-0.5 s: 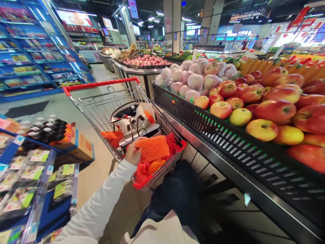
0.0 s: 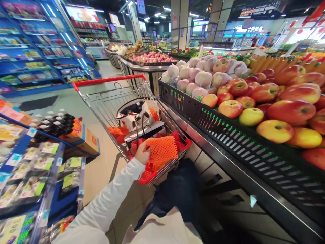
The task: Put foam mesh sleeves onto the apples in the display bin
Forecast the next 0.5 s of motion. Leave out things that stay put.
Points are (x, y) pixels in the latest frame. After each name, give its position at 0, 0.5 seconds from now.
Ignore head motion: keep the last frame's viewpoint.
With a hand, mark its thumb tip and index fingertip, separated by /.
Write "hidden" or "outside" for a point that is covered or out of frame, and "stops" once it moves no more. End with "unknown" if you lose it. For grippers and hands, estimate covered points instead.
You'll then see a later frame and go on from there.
orange foam mesh sleeve: (162, 148) (208, 200)
left hand: (157, 149)/(158, 142) (200, 195)/(203, 186)

